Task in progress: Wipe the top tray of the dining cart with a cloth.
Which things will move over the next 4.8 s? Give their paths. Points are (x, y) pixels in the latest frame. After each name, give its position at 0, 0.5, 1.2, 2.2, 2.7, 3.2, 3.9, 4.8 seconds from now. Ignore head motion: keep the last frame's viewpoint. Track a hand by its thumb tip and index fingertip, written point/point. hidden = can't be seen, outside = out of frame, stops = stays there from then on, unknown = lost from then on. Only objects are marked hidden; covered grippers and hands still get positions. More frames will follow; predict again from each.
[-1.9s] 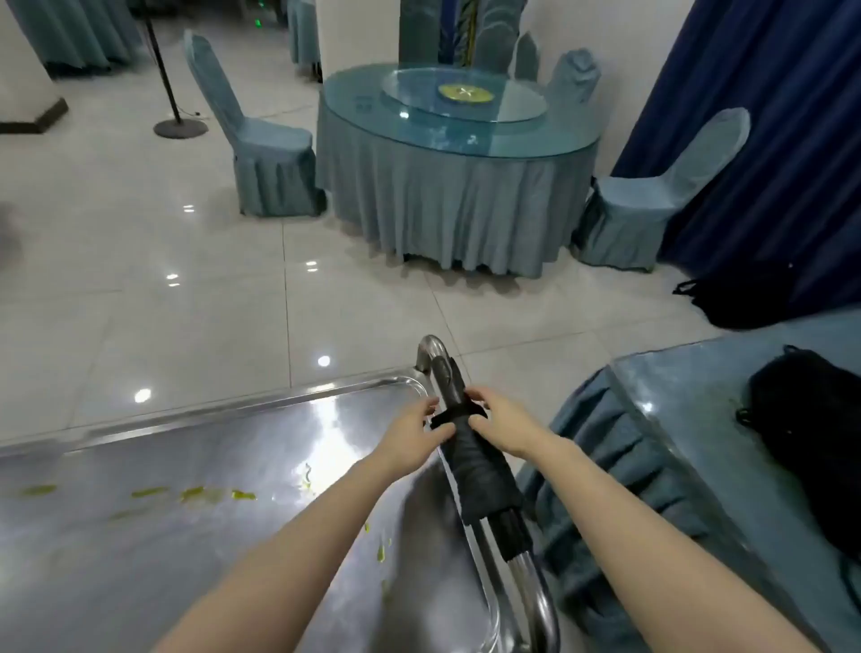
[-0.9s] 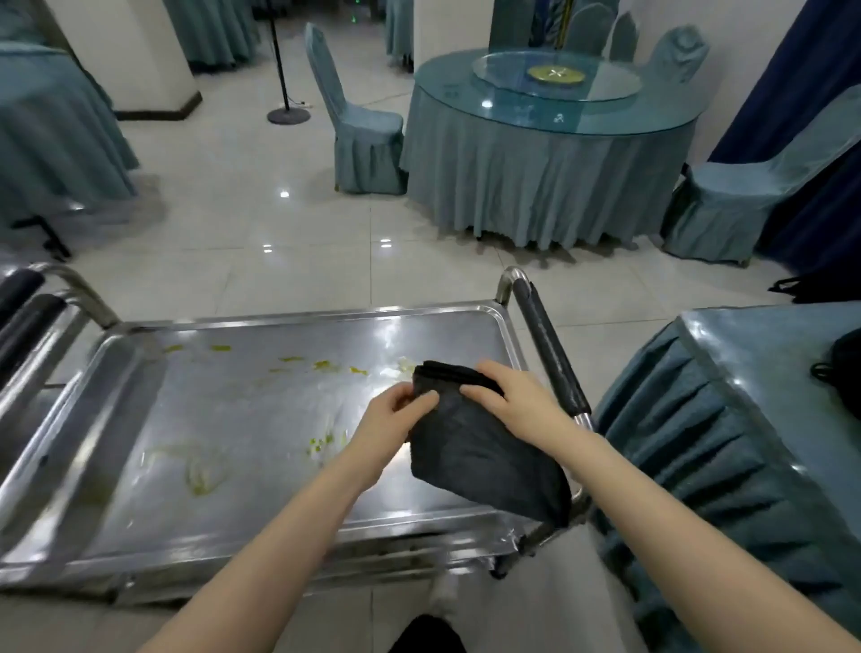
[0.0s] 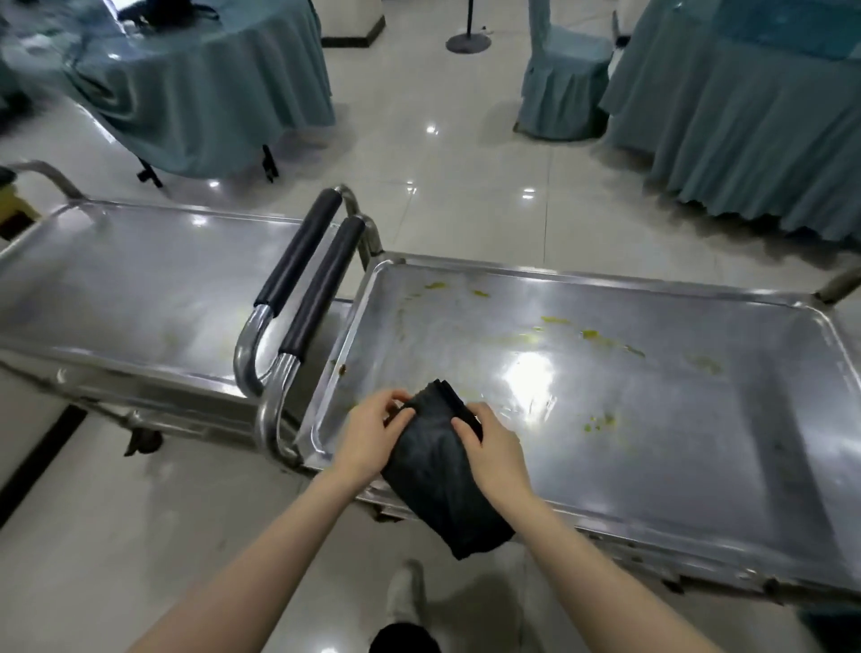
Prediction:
dark gray cleaning cloth: (444, 469) (388, 433) (369, 399) (413, 410) (431, 405) (455, 358) (483, 333) (449, 395)
left hand: (410, 411)/(411, 405) (334, 336)/(343, 314) (318, 316)/(335, 294) (366, 363)/(367, 345) (371, 370)/(369, 346) (382, 374)/(384, 354) (409, 379)/(414, 356) (393, 365)/(392, 342)
right hand: (456, 415)/(456, 412) (356, 437)/(364, 400) (328, 405)/(333, 374) (381, 410)/(392, 381) (408, 409)/(414, 376) (432, 355)/(443, 329) (459, 330)/(472, 306) (426, 402)/(430, 371)

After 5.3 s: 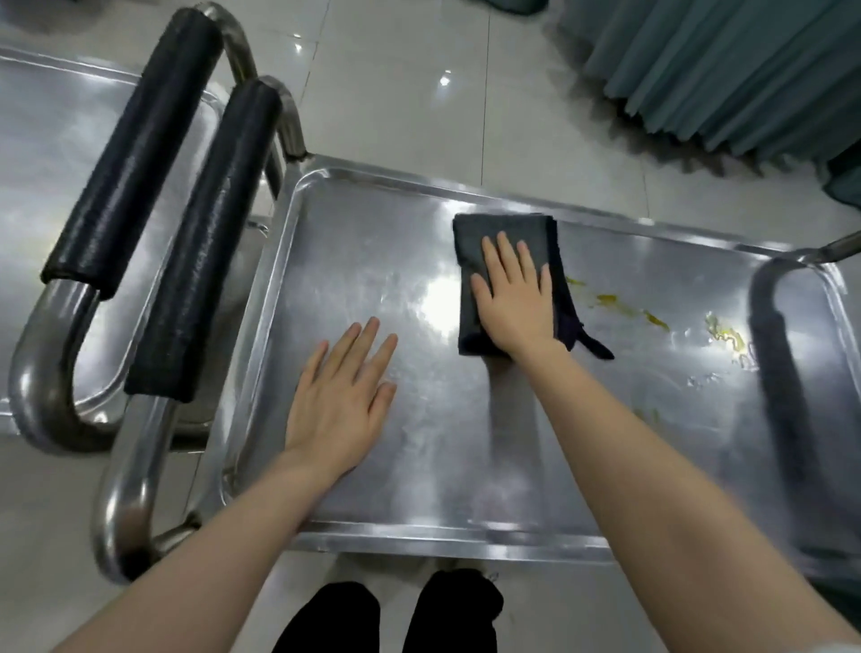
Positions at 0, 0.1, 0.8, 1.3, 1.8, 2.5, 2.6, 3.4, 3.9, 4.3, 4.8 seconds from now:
dark gray cleaning cloth: (513, 284) (516, 353) (570, 310) (636, 293) (686, 351) (742, 321) (743, 301) (824, 379) (820, 327) (676, 271) (657, 263)
left hand: (385, 380)/(385, 335) (390, 383)/(388, 339) (461, 381)/(462, 343) (536, 361)/(531, 324) (597, 365)/(595, 326) (653, 359)/(654, 326) (655, 359)/(654, 327) (691, 360)/(679, 324) (624, 309)/(595, 277) (614, 309)/(587, 274) (611, 307)/(586, 277)
right hand: (478, 278)/(489, 244) (483, 354)/(489, 310) (538, 307)/(544, 270) (608, 289)/(616, 256) (655, 348)/(660, 310) (716, 315)/(724, 281) (715, 295)/(722, 265) (791, 374)/(801, 341) (789, 312)/(810, 286) (655, 264)/(659, 229) (632, 255)/(639, 218)

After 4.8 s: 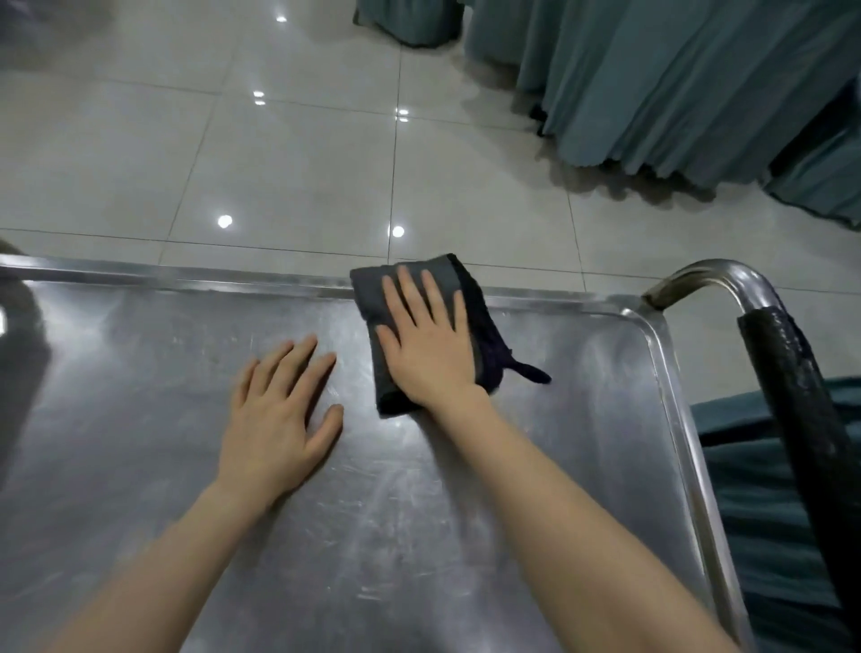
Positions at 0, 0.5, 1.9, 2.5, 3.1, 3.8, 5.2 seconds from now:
dark gray cleaning cloth: (425, 333) (473, 341) (146, 310) (58, 350) (278, 392) (520, 414) (663, 555)
left hand: (335, 406)/(325, 362) (117, 427)/(121, 385) outside outside outside (227, 439)/(235, 392) (394, 440)/(393, 405)
right hand: (386, 327)/(396, 279) (431, 329)/(451, 288) (101, 300)/(121, 252) (6, 359)/(21, 307) (237, 379)/(273, 335) (482, 398)/(513, 363) (613, 531)/(652, 491)

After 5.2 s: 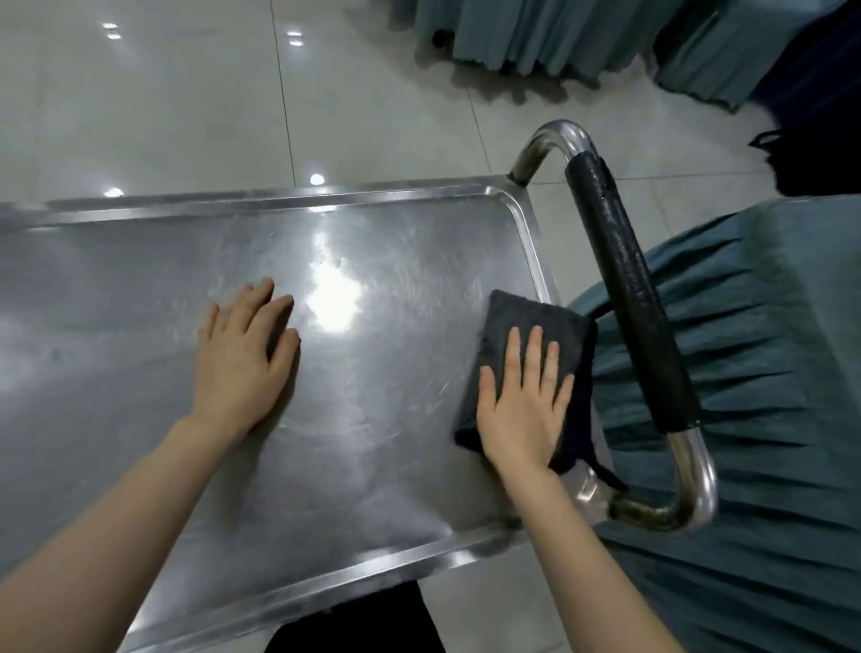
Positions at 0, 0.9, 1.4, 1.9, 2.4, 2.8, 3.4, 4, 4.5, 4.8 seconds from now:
dark gray cleaning cloth: (531, 381) (294, 447) (469, 502) (555, 479) (352, 561) (373, 552) (188, 604) outside outside outside
left hand: (286, 333)/(281, 304) (216, 526)/(209, 463) (202, 542)/(202, 477) (203, 544)/(205, 476) (167, 626)/(159, 549) outside/(81, 652) outside outside outside outside
right hand: (491, 371)/(522, 336) (245, 468)/(252, 406) (428, 509)/(457, 453) (514, 480)/(537, 427) (325, 618)/(321, 550) (345, 616)/(343, 549) outside/(148, 609) outside outside outside

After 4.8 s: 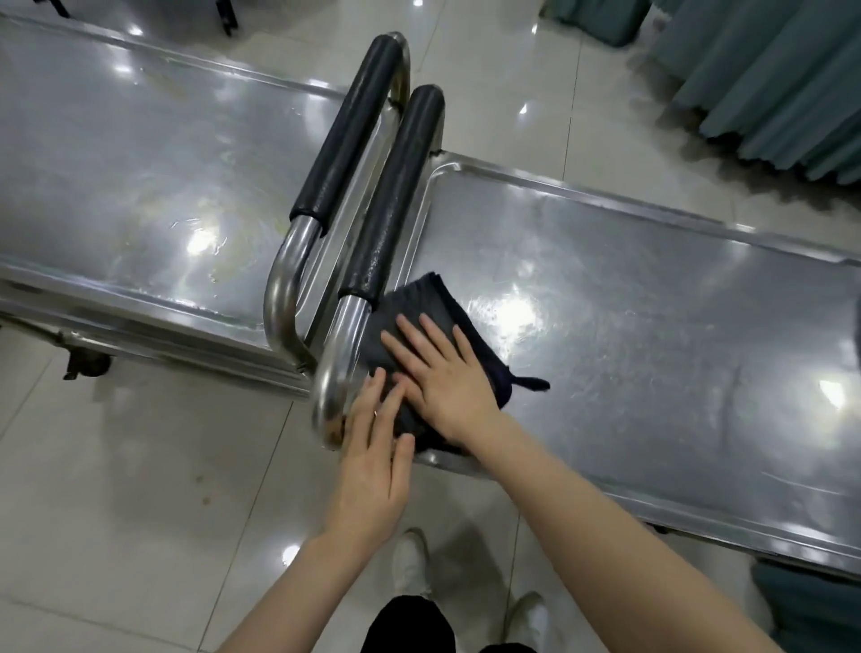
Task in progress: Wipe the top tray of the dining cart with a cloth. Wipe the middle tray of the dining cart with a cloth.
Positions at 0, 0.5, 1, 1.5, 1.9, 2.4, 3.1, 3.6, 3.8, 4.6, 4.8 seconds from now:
dark gray cleaning cloth: (433, 361) (690, 397) (534, 277) (458, 238) (608, 353) (618, 495) (580, 513) (527, 488) (525, 451) (520, 397) (505, 469)
left hand: (406, 430)/(403, 381) (453, 357)/(443, 322) (431, 345)/(422, 311) (434, 339)/(425, 315) (438, 344)/(425, 318) (474, 478)/(471, 455) (469, 522)/(460, 494) (472, 491)/(470, 471) (470, 487)/(470, 472) (453, 484)/(453, 467) (440, 482)/(441, 462)
right hand: (402, 373)/(394, 333) (660, 378)/(688, 353) (510, 275)/(516, 242) (427, 244)/(425, 211) (572, 351)/(587, 313) (588, 523)/(577, 483) (584, 501)/(580, 477) (508, 499)/(506, 467) (502, 448)/(506, 415) (492, 395)/(497, 369) (482, 469)/(474, 442)

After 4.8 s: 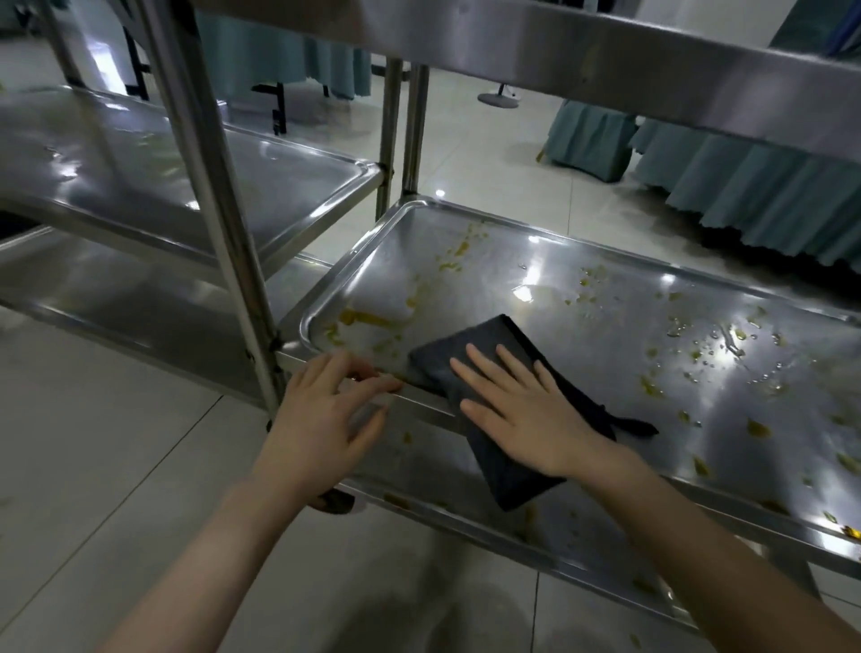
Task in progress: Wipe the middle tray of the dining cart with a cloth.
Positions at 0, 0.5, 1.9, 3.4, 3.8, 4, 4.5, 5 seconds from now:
dark gray cleaning cloth: (509, 404) (474, 342) (382, 358) (495, 334) (563, 331) (569, 372) (642, 354) (692, 384)
left hand: (383, 408)/(391, 384) (338, 387)/(348, 369) (313, 354)/(295, 304) (425, 332)/(428, 302) (487, 347)/(488, 312) (493, 356)/(497, 320) (573, 377)/(570, 343) (625, 394)/(627, 363)
right hand: (465, 396)/(453, 353) (430, 331)/(428, 301) (334, 350)/(320, 320) (462, 316)/(465, 290) (528, 309)/(538, 290) (537, 353)/(538, 324) (605, 333)/(611, 312) (654, 355)/(677, 332)

